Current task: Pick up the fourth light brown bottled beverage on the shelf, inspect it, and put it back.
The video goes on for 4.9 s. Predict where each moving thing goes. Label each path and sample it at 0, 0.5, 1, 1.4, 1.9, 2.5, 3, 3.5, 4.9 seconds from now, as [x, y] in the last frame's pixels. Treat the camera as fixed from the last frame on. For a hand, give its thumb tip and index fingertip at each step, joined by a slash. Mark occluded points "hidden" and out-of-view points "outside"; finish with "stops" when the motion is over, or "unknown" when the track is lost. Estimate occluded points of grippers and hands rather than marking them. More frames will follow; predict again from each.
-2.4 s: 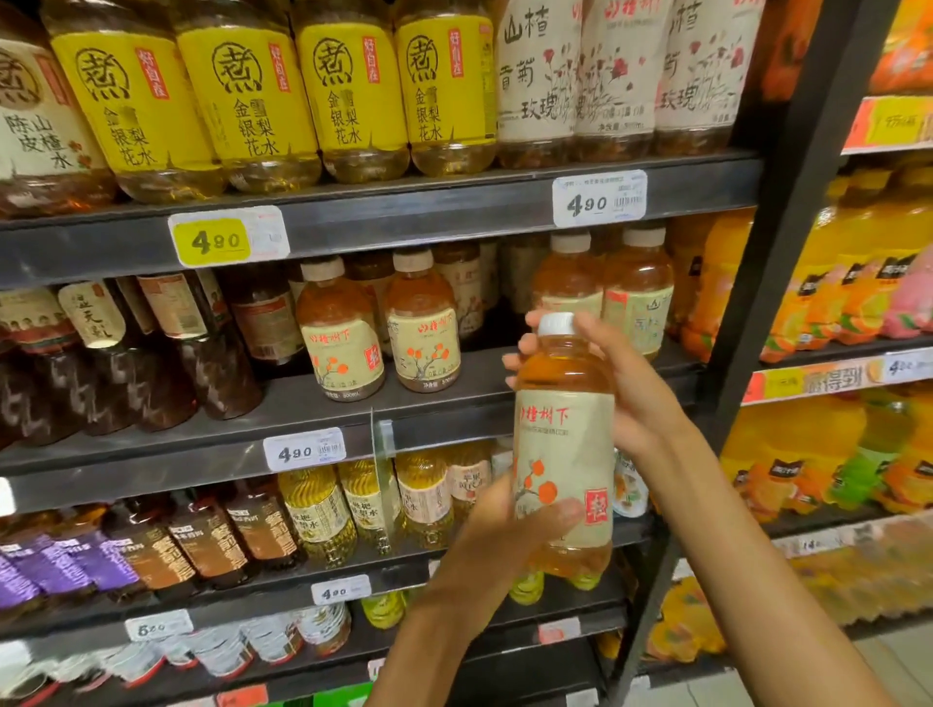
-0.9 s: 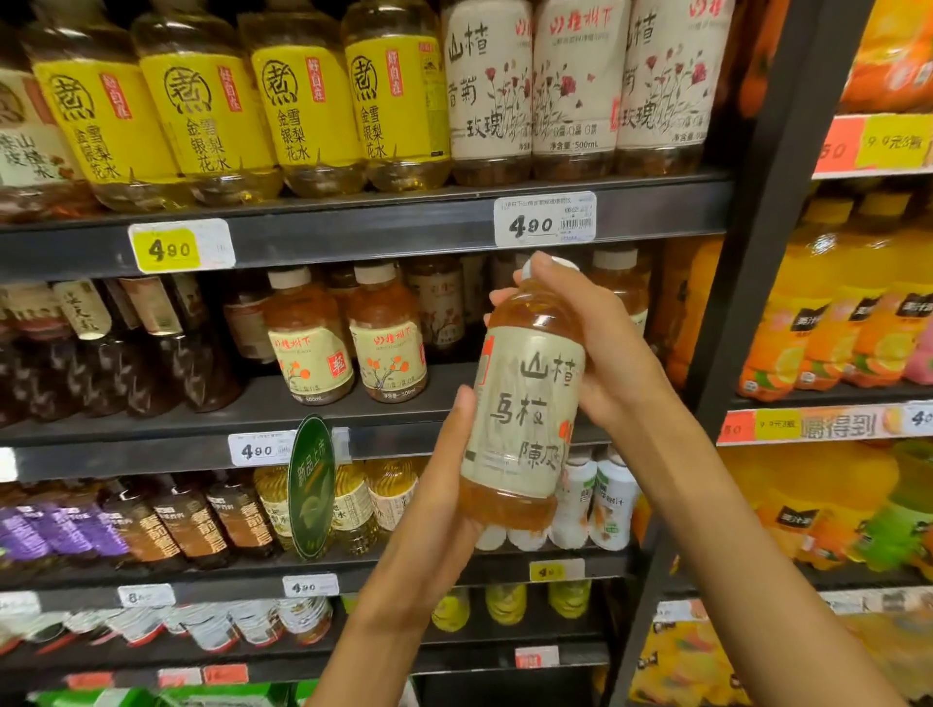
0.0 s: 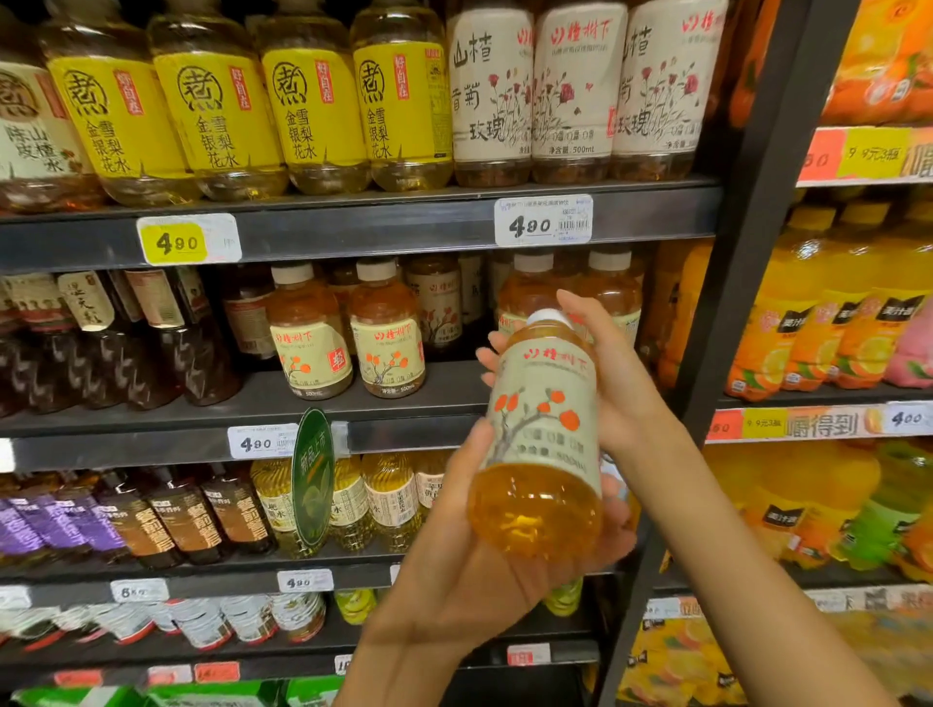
light brown drink bottle with white cap: [541, 430] [528, 436] [519, 411] [495, 428] [538, 388] [496, 422] [492, 435] [500, 431] [497, 412]
left hand: [504, 438]/[611, 469] [490, 425]/[591, 451] [553, 522]/[522, 428] [522, 471]/[487, 372] [565, 497]/[529, 386] [495, 423]/[524, 417] [474, 434]/[509, 418] [467, 419]/[546, 439] [463, 451]/[515, 451]
right hand: [543, 301]/[495, 330] [520, 309]/[478, 331] [495, 320]/[493, 264] [456, 481]/[464, 373] [573, 321]/[515, 283] [511, 256]/[469, 294] [484, 277]/[464, 315] [510, 277]/[468, 309] [481, 275]/[475, 266]

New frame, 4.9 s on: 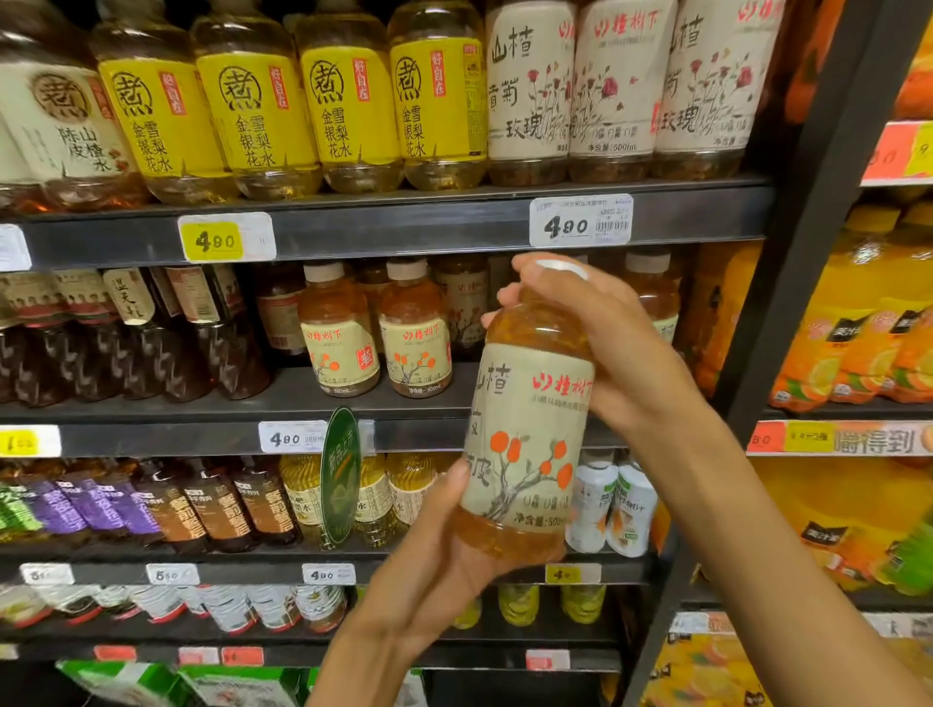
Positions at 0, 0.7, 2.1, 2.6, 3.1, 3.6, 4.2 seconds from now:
light brown drink bottle with white cap: [529, 418] [519, 395] [519, 400] [528, 408] [508, 390] [511, 396] [480, 335]
left hand: [494, 458]/[545, 458] [544, 474]/[499, 378] [523, 446]/[520, 403] [479, 412]/[524, 412] [474, 388]/[575, 417] [526, 434]/[513, 401] [512, 379]/[482, 343]
right hand: [517, 278]/[510, 269] [525, 396]/[498, 324] [490, 282]/[483, 289] [505, 268]/[492, 275] [529, 266]/[479, 282] [505, 299]/[488, 315] [449, 298]/[475, 281]

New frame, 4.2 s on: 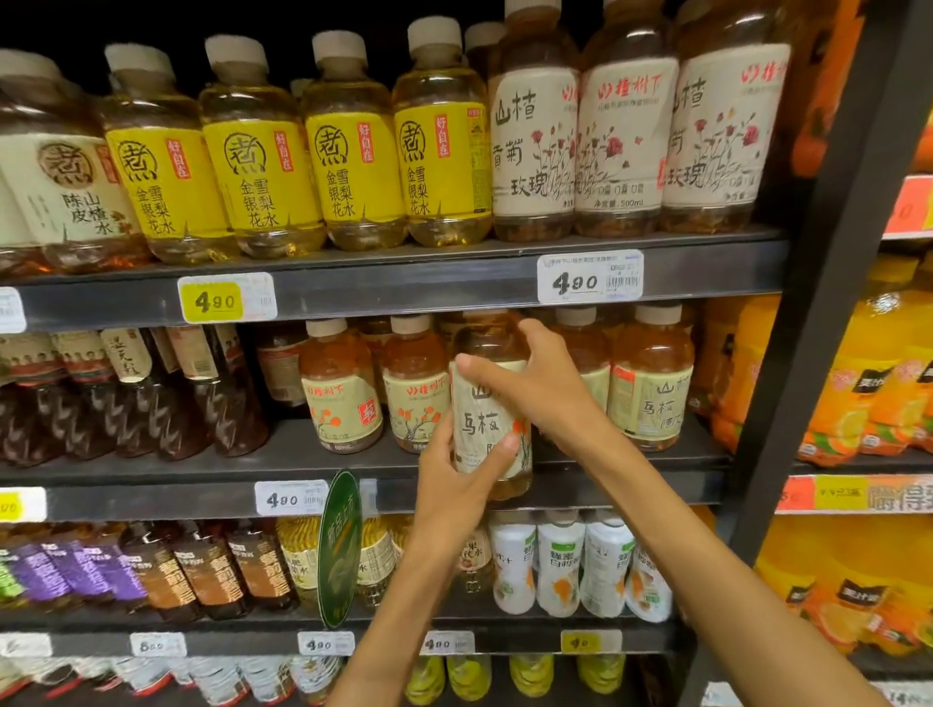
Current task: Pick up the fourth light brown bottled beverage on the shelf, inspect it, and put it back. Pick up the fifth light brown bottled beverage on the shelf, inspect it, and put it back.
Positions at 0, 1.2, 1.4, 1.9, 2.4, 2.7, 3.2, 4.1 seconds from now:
light brown drink bottle with white cap: [490, 405] [482, 375] [488, 388] stops
light brown drink bottle with white cap: [582, 357] [582, 357] [559, 381] [570, 405] [612, 472] [629, 520] [636, 541] [647, 593]
left hand: [522, 440]/[489, 398] [513, 433]/[451, 397] [516, 426]/[451, 391] [563, 479]/[509, 408] [615, 532]/[576, 445] [598, 540]/[588, 495] [604, 508]/[598, 469] [525, 469]/[598, 453]
right hand: [455, 355]/[481, 336] [521, 358]/[541, 339] [562, 334]/[573, 354] [558, 357]/[590, 323] [611, 334]/[603, 311] [616, 315]/[571, 331] [582, 326]/[547, 350] [558, 318]/[506, 333]

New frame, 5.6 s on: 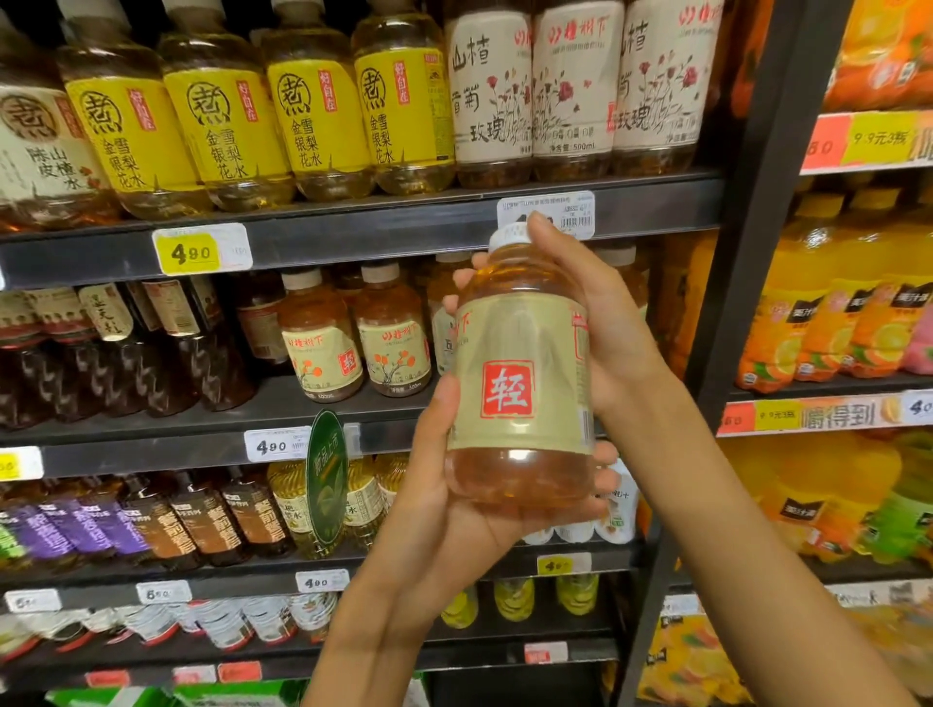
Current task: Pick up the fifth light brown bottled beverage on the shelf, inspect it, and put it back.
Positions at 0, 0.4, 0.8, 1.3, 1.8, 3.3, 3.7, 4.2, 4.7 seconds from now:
light brown drink bottle with white cap: [519, 372] [512, 399] [516, 387] [520, 372] [518, 372] [530, 375] [542, 383] [542, 390] [549, 389]
left hand: [481, 376]/[566, 397] [486, 401]/[556, 420] unknown
right hand: [520, 225]/[468, 267] [512, 281]/[487, 316] unknown

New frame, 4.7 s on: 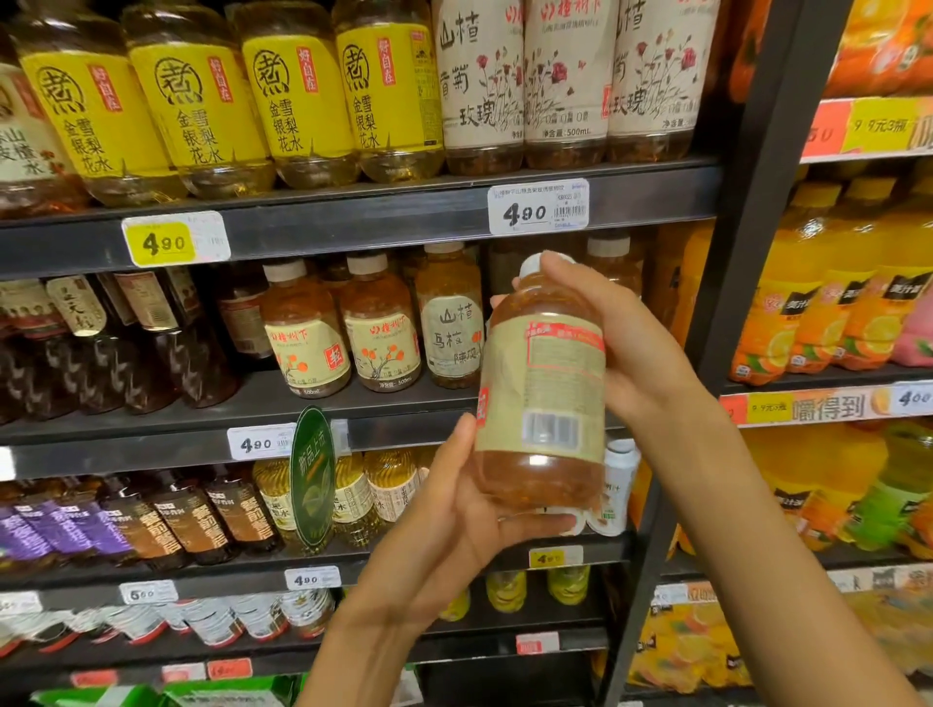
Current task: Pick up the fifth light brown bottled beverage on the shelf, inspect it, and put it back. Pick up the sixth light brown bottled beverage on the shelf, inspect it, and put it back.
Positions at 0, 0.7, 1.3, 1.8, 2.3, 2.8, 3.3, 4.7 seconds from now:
light brown drink bottle with white cap: [542, 386] [537, 391] [527, 419] [545, 445] [516, 366] [529, 332] [515, 317] [515, 301]
light brown drink bottle with white cap: [612, 277] [612, 277] [612, 277] [612, 277] [612, 277] [612, 277] [612, 277] [568, 327]
left hand: [484, 413]/[558, 424] [476, 406]/[535, 415] [503, 433]/[583, 447] [564, 498]/[583, 469] [550, 438]/[500, 347] [558, 394]/[495, 325] [531, 376]/[479, 317] [607, 415]/[553, 342]
right hand: [532, 268]/[510, 289] [523, 272]/[511, 291] [500, 318]/[489, 337] [499, 341]/[484, 356] [509, 330]/[505, 285] [497, 338]/[542, 268] [489, 320]/[545, 268] [536, 315]/[582, 233]

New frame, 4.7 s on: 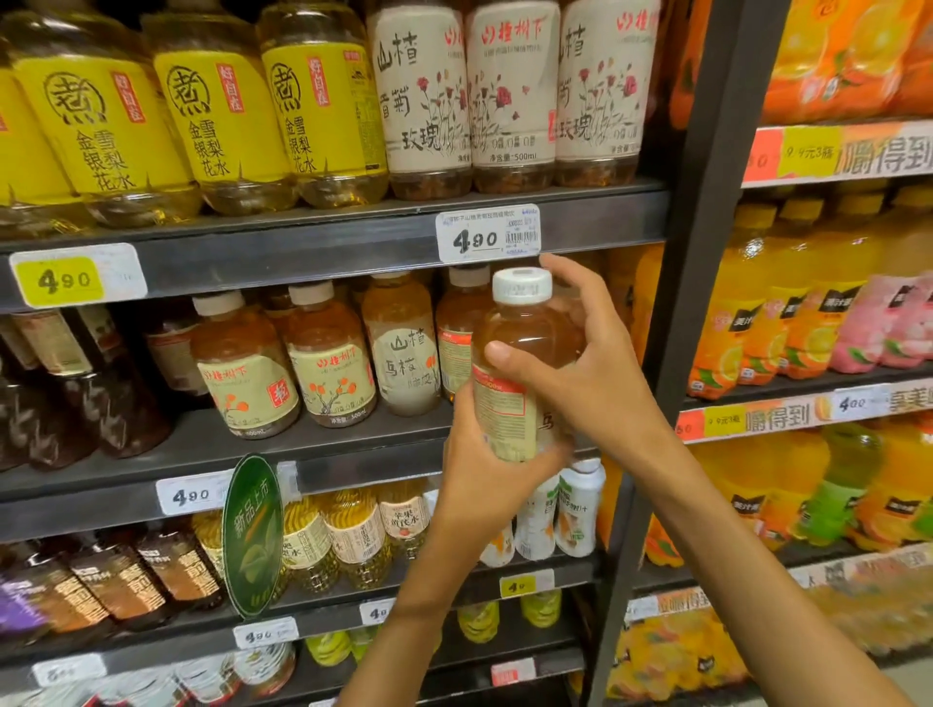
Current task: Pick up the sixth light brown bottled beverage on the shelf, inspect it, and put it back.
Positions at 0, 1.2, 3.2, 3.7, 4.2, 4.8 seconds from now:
light brown drink bottle with white cap: [523, 367] [501, 442] [506, 493] [529, 491] [532, 437] [511, 429]
left hand: [570, 446]/[512, 371] [431, 418]/[509, 416] [430, 521]/[523, 421] [482, 494]/[600, 498] [562, 569]/[545, 478] [563, 506]/[465, 375]
right hand: [491, 348]/[535, 260] [475, 302]/[473, 313] [468, 360]/[444, 381] [491, 355]/[505, 370] [513, 272]/[487, 228] [475, 456]/[447, 360]

